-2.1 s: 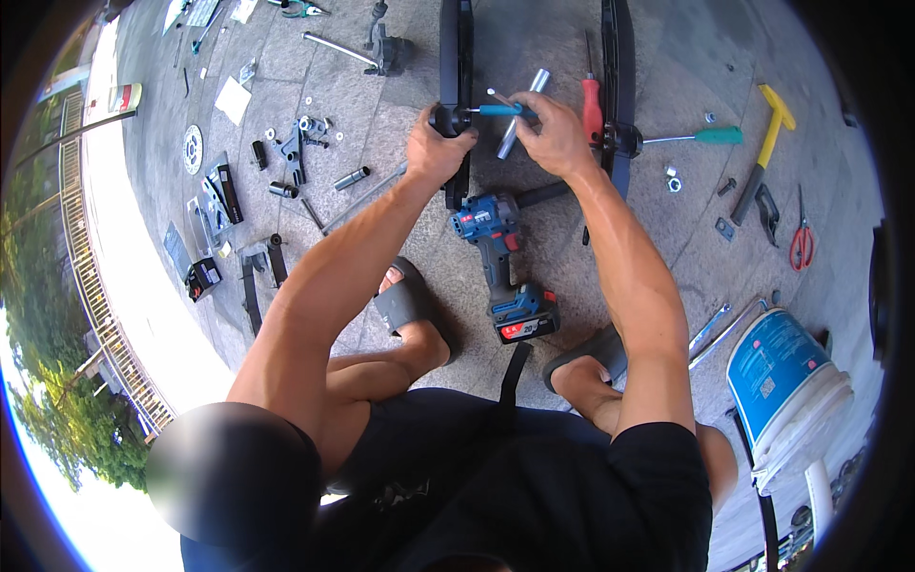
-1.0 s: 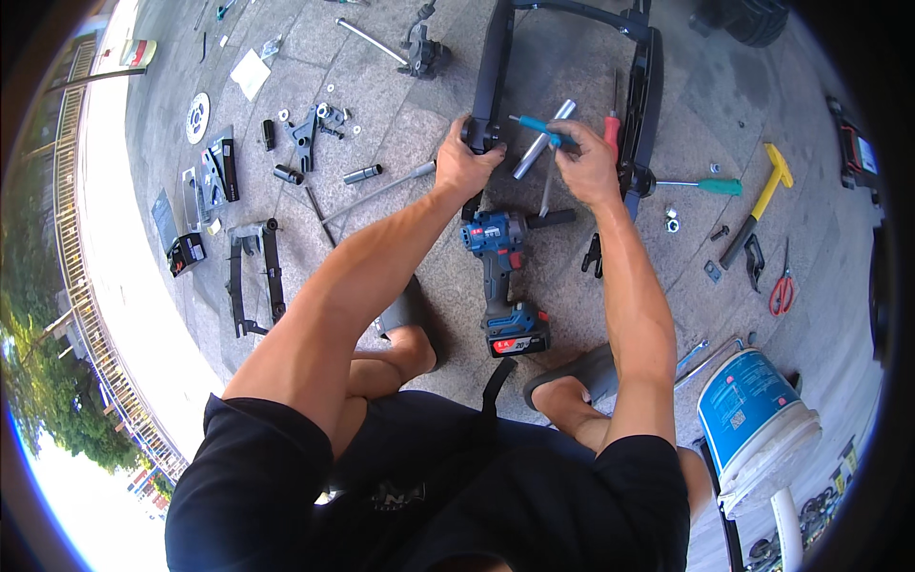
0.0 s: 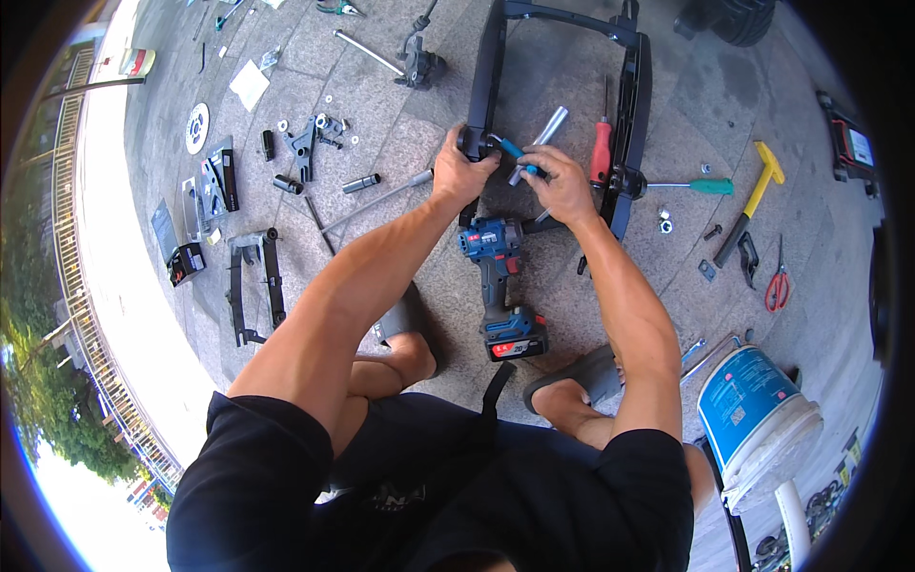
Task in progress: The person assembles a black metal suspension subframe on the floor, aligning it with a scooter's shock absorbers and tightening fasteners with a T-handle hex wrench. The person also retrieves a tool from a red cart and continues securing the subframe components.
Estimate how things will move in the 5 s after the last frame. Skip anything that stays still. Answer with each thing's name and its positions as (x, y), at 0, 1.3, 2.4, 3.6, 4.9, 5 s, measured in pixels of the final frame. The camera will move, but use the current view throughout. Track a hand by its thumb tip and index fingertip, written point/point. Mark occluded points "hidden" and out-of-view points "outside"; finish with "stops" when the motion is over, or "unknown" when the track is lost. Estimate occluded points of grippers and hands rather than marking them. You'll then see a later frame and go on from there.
teal T-handle hex wrench: (526, 163) (544, 151) (541, 128) (541, 137) (535, 166) (533, 167)
right hand: (528, 175)/(522, 159) (549, 153)/(537, 137) (530, 135)/(528, 136) (533, 148)/(538, 138) (541, 171)/(523, 156) (541, 174)/(520, 158)

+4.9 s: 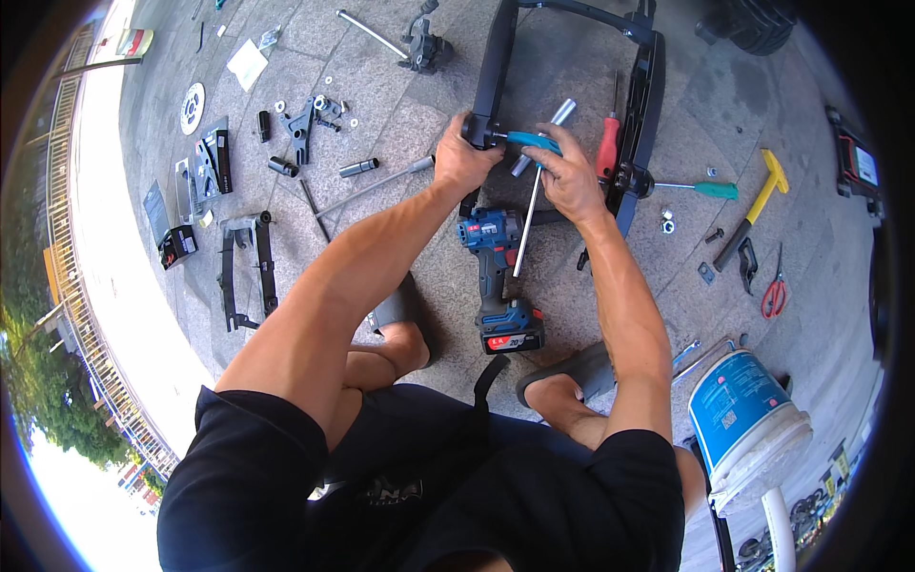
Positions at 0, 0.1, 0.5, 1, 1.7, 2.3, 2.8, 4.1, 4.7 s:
teal T-handle hex wrench: (540, 157) (538, 158) (536, 160) (541, 144) (550, 125) (555, 136) (545, 144) (543, 132) (557, 123)
right hand: (546, 163)/(528, 147) (546, 165)/(525, 148) (545, 161)/(528, 139) (534, 146)/(535, 126) (538, 121)/(552, 126) (551, 132)/(552, 130) (537, 143)/(534, 122) (538, 127)/(547, 118) (545, 106)/(557, 126)

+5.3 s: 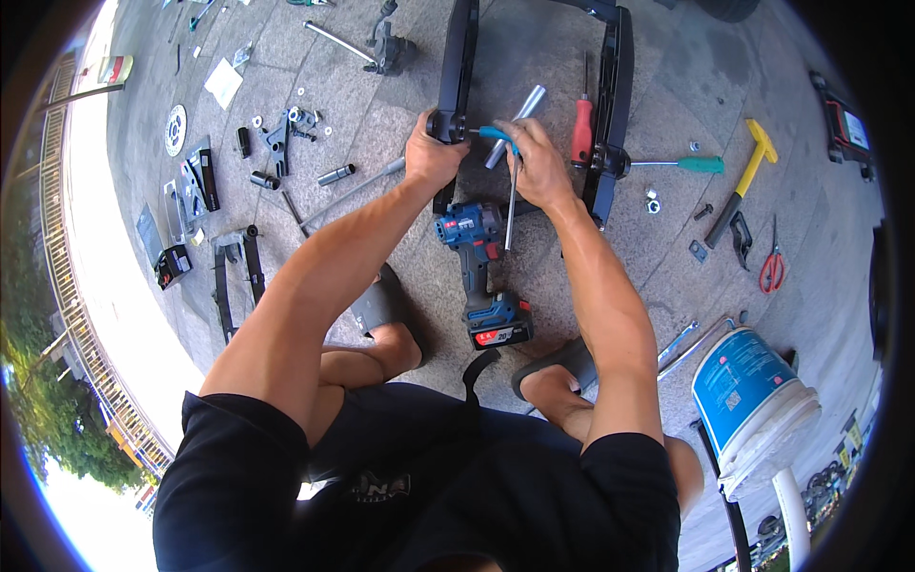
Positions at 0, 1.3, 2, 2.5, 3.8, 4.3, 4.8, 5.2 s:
teal T-handle hex wrench: (513, 150) (511, 128) (541, 114) (510, 152) (517, 128) (506, 132) (493, 166) (498, 166)
right hand: (512, 147)/(500, 123) (495, 115)/(506, 114) (510, 105)/(525, 121) (491, 145)/(495, 133) (505, 114)/(514, 128) (495, 137)/(491, 119) (494, 165)/(482, 135) (490, 153)/(483, 132)

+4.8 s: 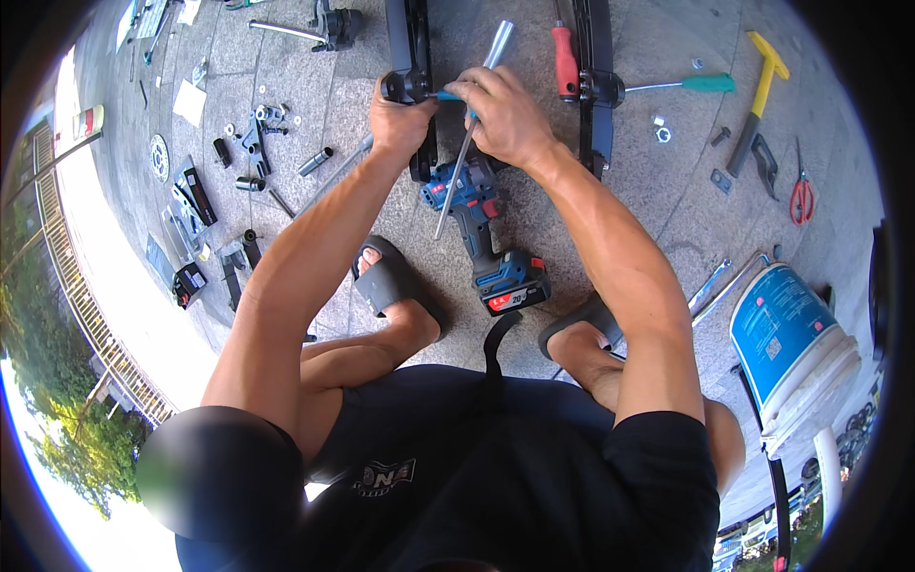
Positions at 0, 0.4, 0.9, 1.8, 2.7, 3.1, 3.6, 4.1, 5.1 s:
teal T-handle hex wrench: (472, 117) (478, 116) (480, 97) (481, 73) (490, 91) (486, 102) (488, 92) (488, 80) (492, 107)
right hand: (473, 116)/(450, 86) (466, 104)/(452, 83) (446, 81)/(461, 80) (468, 53)/(482, 53) (481, 98)/(467, 78) (478, 100)/(460, 80) (460, 69)/(470, 71) (461, 48)/(475, 71) (470, 104)/(464, 82)

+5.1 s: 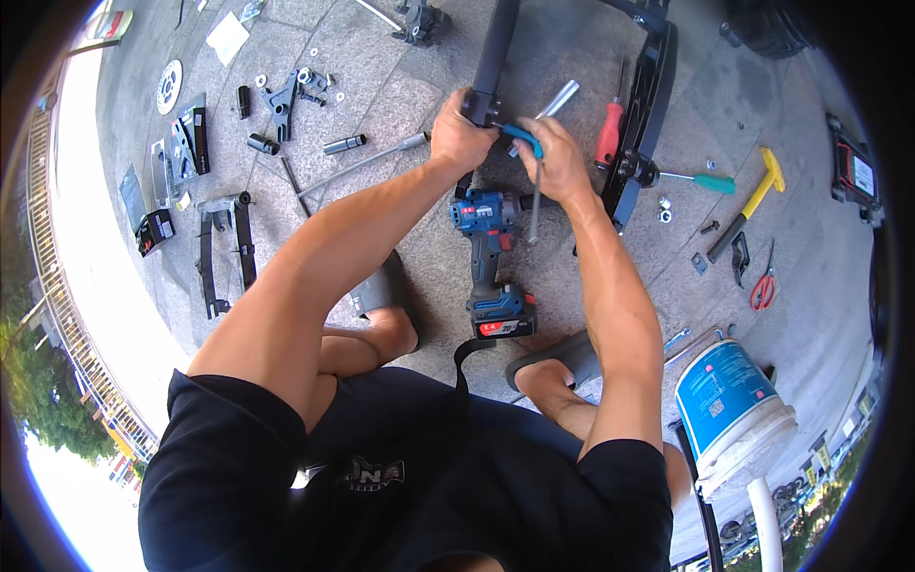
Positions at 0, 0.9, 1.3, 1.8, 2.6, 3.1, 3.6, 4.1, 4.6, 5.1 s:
teal T-handle hex wrench: (538, 152) (515, 161) (520, 160) (521, 161) (530, 144) (543, 115) (546, 132) (554, 133) (541, 143) (545, 137)
left hand: (496, 129)/(480, 99) (478, 137)/(468, 108) (479, 134)/(470, 106) (479, 134)/(473, 108) (482, 134)/(476, 107) (482, 135)/(473, 108) (490, 130)/(481, 102) stops
right hand: (519, 142)/(521, 121) (497, 140)/(500, 121) (501, 139)/(504, 122) (497, 138)/(505, 125) (517, 113)/(521, 121) (526, 92)/(528, 127) (521, 117)/(525, 117) (532, 118)/(535, 111) (521, 122)/(521, 107) (528, 107)/(537, 112)

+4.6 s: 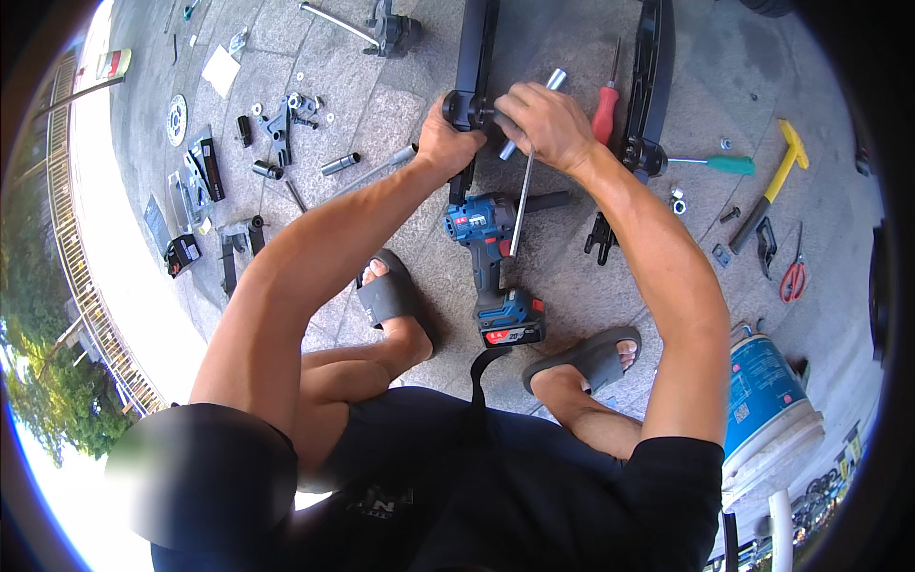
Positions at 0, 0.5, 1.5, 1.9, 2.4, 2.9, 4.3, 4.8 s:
teal T-handle hex wrench: (530, 142) (533, 135) (556, 129) (538, 134) (541, 131) (544, 124) (593, 99) (549, 137)
black metal suspension subframe: (476, 47) (477, 51) (487, 52) (483, 51) (483, 53) (481, 55) (495, 42) (486, 47)
left hand: (483, 137)/(469, 110) (483, 133)/(472, 112) (491, 143)/(474, 108) (488, 141)/(471, 108) (485, 141)/(471, 109) (486, 141)/(473, 109) (501, 141)/(485, 105) (491, 139)/(476, 108)
right hand: (506, 122)/(504, 106) (510, 106)/(522, 109) (528, 120)/(537, 108) (522, 120)/(520, 100) (521, 121)/(512, 97) (514, 96)/(522, 103) (555, 78)/(571, 106) (529, 124)/(525, 100)

